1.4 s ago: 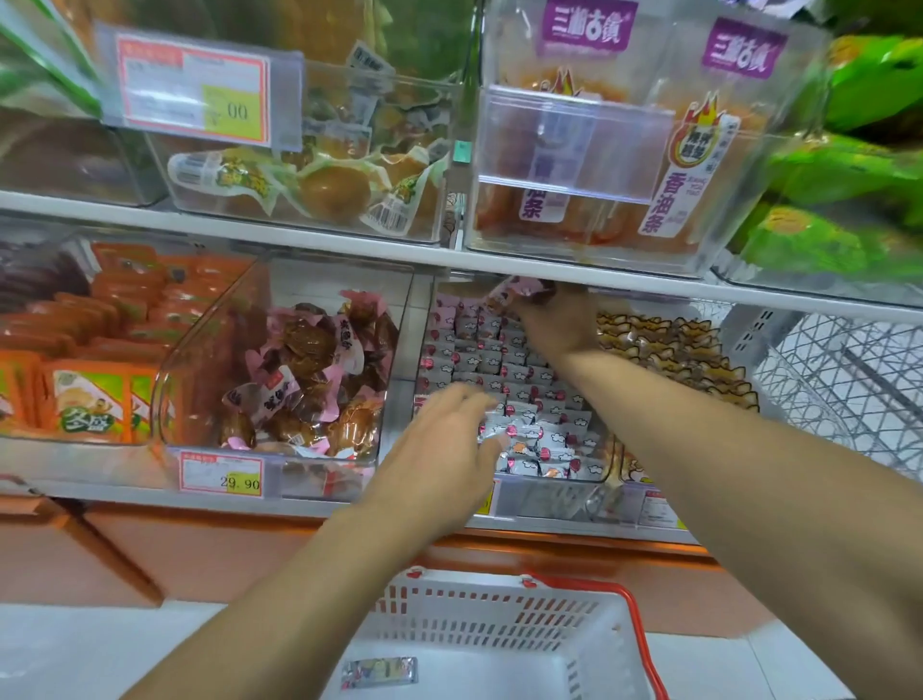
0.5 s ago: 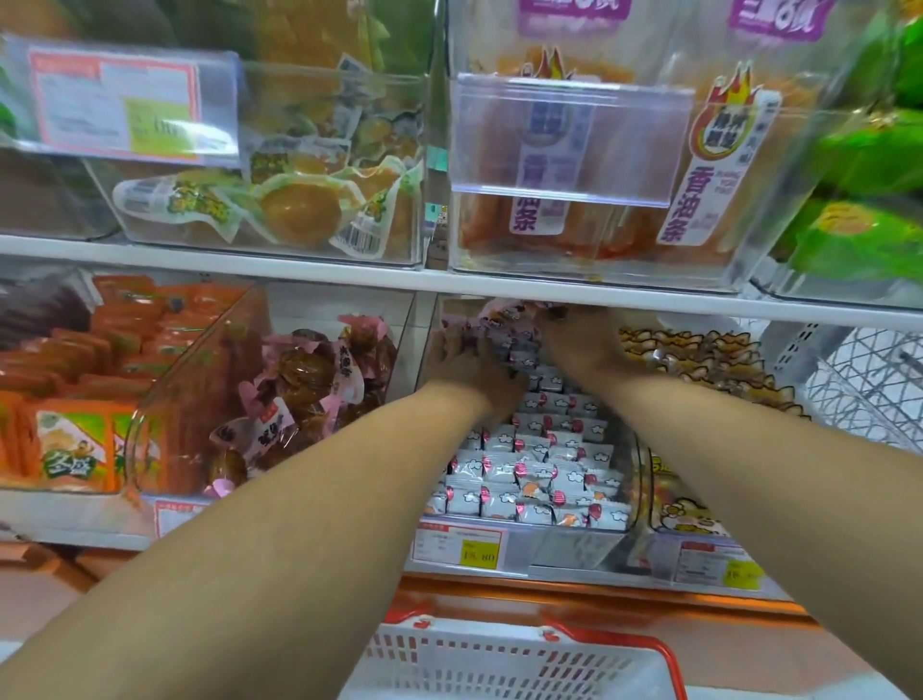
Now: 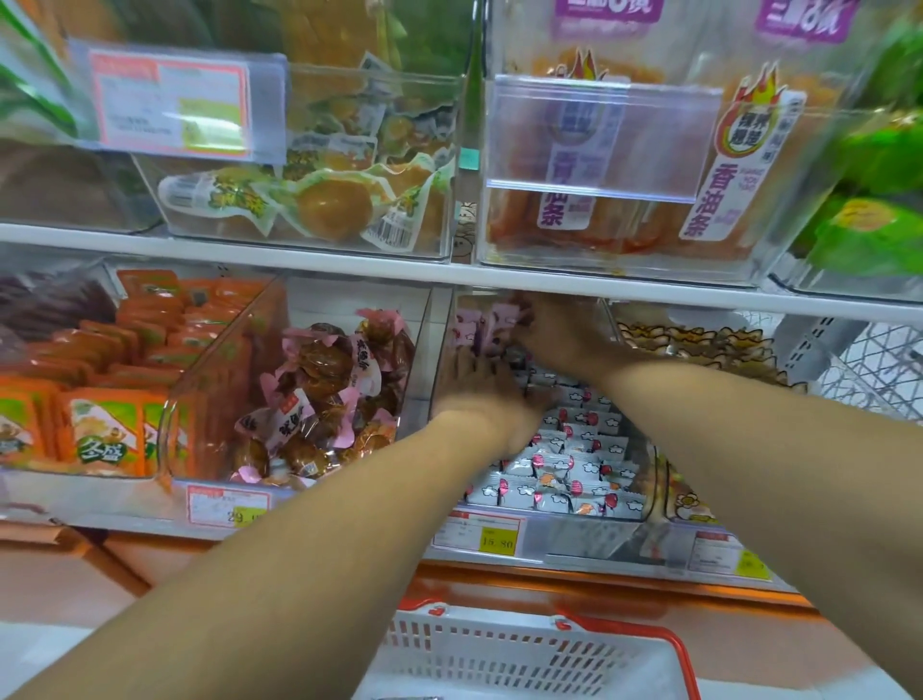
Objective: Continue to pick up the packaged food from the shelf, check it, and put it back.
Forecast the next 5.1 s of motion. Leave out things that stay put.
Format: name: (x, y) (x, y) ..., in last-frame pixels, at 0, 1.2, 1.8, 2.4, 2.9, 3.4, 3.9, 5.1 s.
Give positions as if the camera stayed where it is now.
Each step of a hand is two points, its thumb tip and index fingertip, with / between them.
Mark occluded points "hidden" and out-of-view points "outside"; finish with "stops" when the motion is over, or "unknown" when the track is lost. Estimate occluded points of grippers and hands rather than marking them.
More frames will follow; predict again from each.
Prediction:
pink wrapped snack bar: hidden (517, 402) (526, 451) (519, 467) (521, 479) (555, 475) (525, 458) hidden
left hand: (554, 385)/(499, 353) (440, 413)/(449, 408) (432, 451)/(454, 452) (424, 466)/(433, 469) (456, 462)/(471, 469) (482, 484)/(485, 464) (452, 485)/(465, 481) (522, 494)/(516, 427)
right hand: (509, 331)/(506, 310) (585, 410)/(581, 407) (615, 458)/(610, 434) (574, 495)/(579, 456) (581, 478)/(554, 445) (592, 461)/(571, 455) (609, 435)/(568, 432) unknown

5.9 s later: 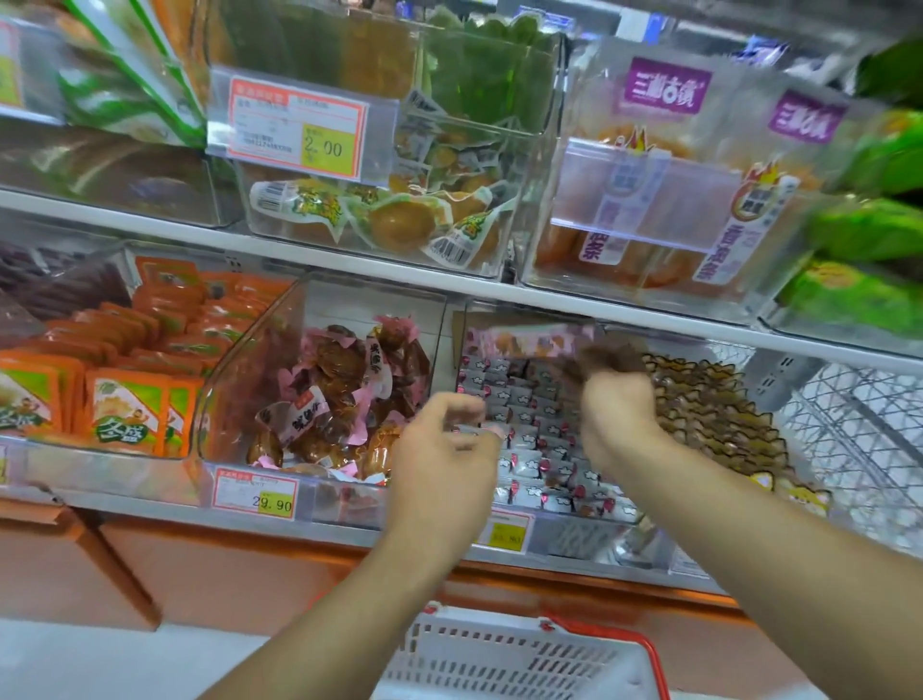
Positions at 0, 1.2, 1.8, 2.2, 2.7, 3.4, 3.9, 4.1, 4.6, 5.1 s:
pink wrapped snack bar: (528, 342) (552, 480) (549, 478) (556, 461) (565, 333) (504, 327) hidden hidden hidden hidden
pink wrapped snack bar: hidden hidden hidden hidden hidden hidden hidden (505, 326) (530, 397) (536, 467)
left hand: (494, 424)/(489, 406) (466, 465)/(488, 468) (501, 459)/(506, 473) (490, 428)/(506, 488) (526, 360)/(516, 337) (536, 378)/(509, 344) (542, 373)/(498, 337) (542, 371)/(496, 342) (464, 391)/(469, 378) (446, 466)/(476, 456)
right hand: (577, 352)/(572, 343) (602, 511)/(584, 448) (629, 453)/(583, 437) (600, 478)/(587, 442) (562, 334)/(583, 325) (505, 324)/(502, 320) (510, 346)/(496, 346) (525, 313)/(519, 329) (582, 418)/(571, 406) (620, 470)/(602, 462)

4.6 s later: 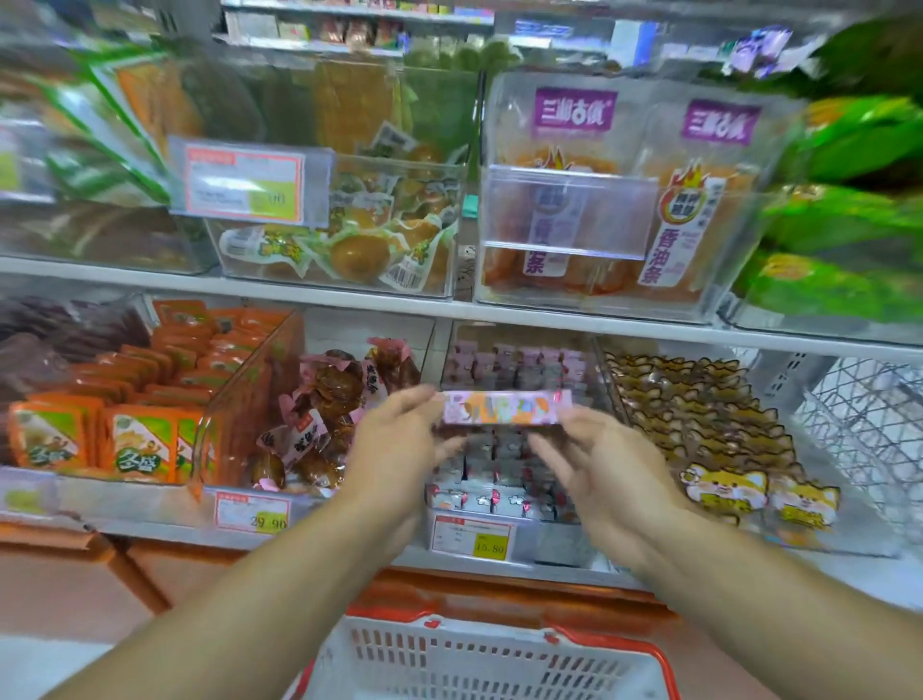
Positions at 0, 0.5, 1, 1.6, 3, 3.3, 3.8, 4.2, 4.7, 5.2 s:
pink wrapped snack bar: (505, 408) (505, 477) (518, 497) (517, 510) (492, 333) hidden hidden hidden hidden hidden
left hand: (439, 407)/(446, 393) (420, 480)/(448, 469) (434, 495)/(450, 464) (469, 471)/(489, 534) (528, 519)/(518, 457) (527, 521)/(519, 457) (527, 520)/(521, 457) (525, 508)/(516, 449) (455, 459)/(464, 459) (453, 482)/(441, 491)
right hand: (557, 426)/(548, 415) (586, 476)/(572, 470) (563, 500)/(558, 461) (546, 529)/(535, 478) (503, 322)/(501, 315) (502, 344)/(487, 330) (522, 355)/(511, 348) unknown

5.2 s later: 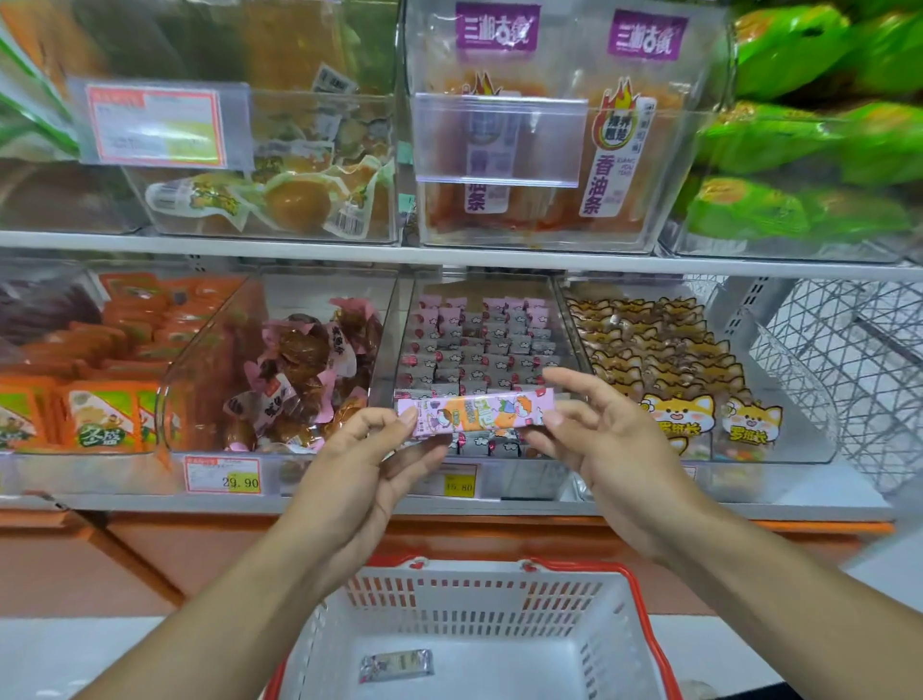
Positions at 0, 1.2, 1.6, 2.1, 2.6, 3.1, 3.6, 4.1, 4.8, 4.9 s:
pink wrapped snack bar: (477, 413) (495, 433) (521, 365) (479, 285) hidden hidden hidden hidden hidden hidden
pink wrapped snack bar: hidden hidden hidden hidden hidden hidden (495, 296) (489, 289) (489, 358) (486, 382)
left hand: (413, 423)/(401, 433) (448, 431)/(456, 437) (469, 414)/(455, 397) (497, 453)/(485, 393) (494, 460)/(487, 401) (498, 460)/(490, 405) (500, 456)/(487, 402) (500, 454)/(487, 400) (427, 375)/(426, 358) (412, 388)/(423, 380)
right hand: (543, 415)/(539, 375) (523, 418)/(513, 435) (537, 366)/(564, 342) (482, 289)/(476, 289) (502, 317)/(476, 300) (506, 281)/(500, 296) (499, 304)/(495, 284) (500, 289)/(482, 289) (539, 355)/(537, 337) (536, 384)/(533, 368)

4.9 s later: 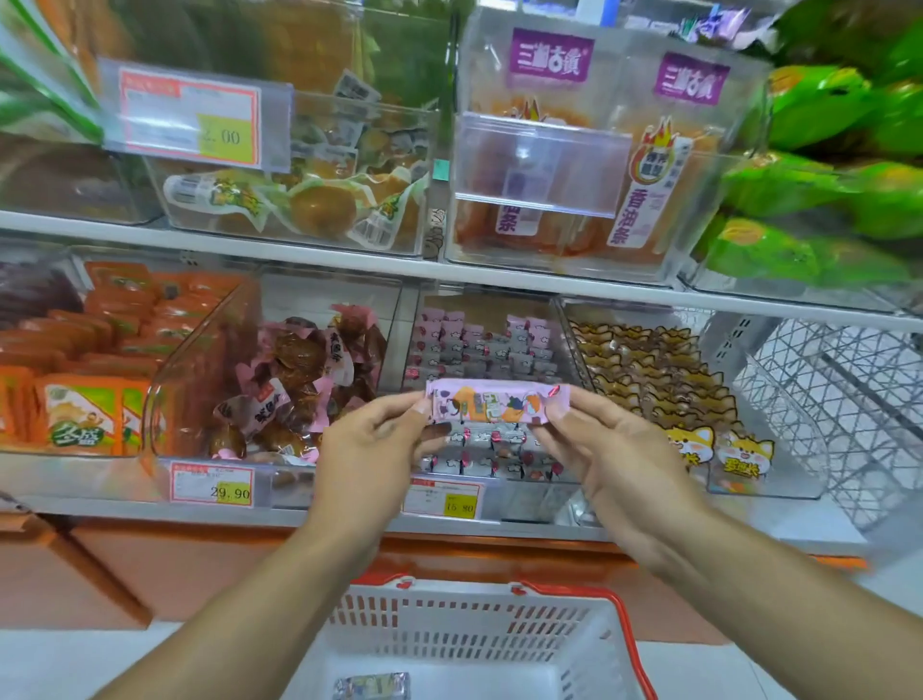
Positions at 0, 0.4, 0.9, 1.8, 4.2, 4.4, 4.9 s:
pink wrapped snack bar: (498, 403) (494, 441) (505, 453) (502, 463) hidden hidden hidden
pink wrapped snack bar: hidden hidden hidden hidden (527, 314) (507, 397) (471, 442)
left hand: (421, 404)/(433, 396) (424, 441)/(424, 452) (446, 443)/(452, 412) (451, 424)/(453, 479) (477, 429)/(469, 396) (421, 398)/(421, 386) (393, 428)/(402, 435)
right hand: (549, 408)/(546, 392) (560, 439)/(552, 421) (546, 446)/(544, 431) (541, 455)/(530, 450) (569, 305)/(557, 305) (568, 401)/(558, 393) (544, 446)/(528, 444)

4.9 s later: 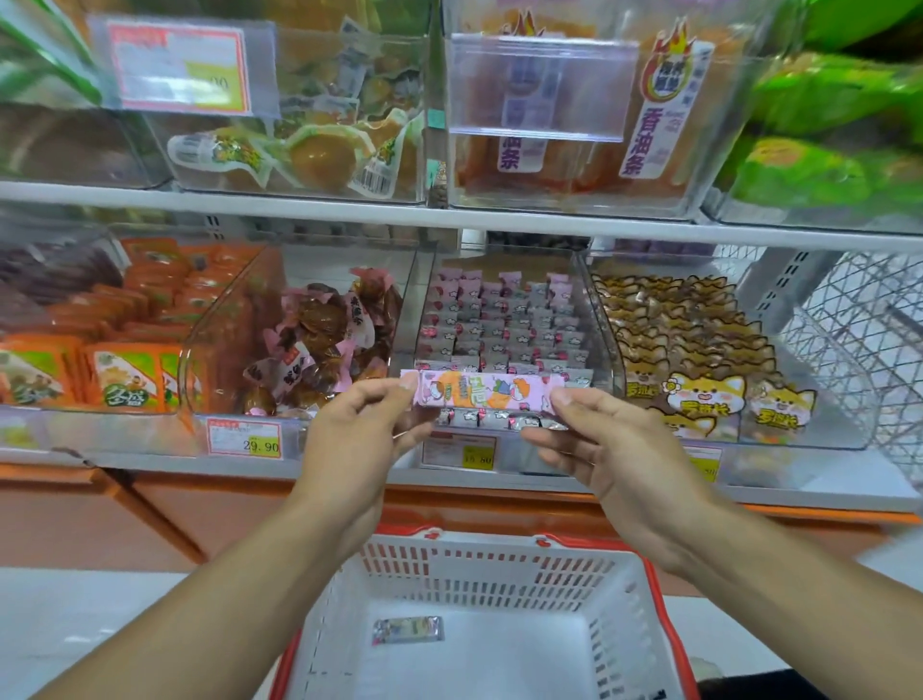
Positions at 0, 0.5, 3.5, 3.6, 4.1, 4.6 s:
pink wrapped snack bar: hidden hidden (566, 257) (573, 279) (491, 391) (491, 411)
left hand: (406, 381)/(416, 388) (412, 389)/(416, 395) (487, 387)/(489, 360) (475, 374)/(468, 343) (415, 372)/(437, 381) (435, 393)/(438, 397)
right hand: (556, 393)/(542, 393) (513, 423)/(522, 361) (582, 258)/(579, 263) (608, 275)/(604, 282) (557, 388)/(552, 400) (520, 426)/(515, 382)

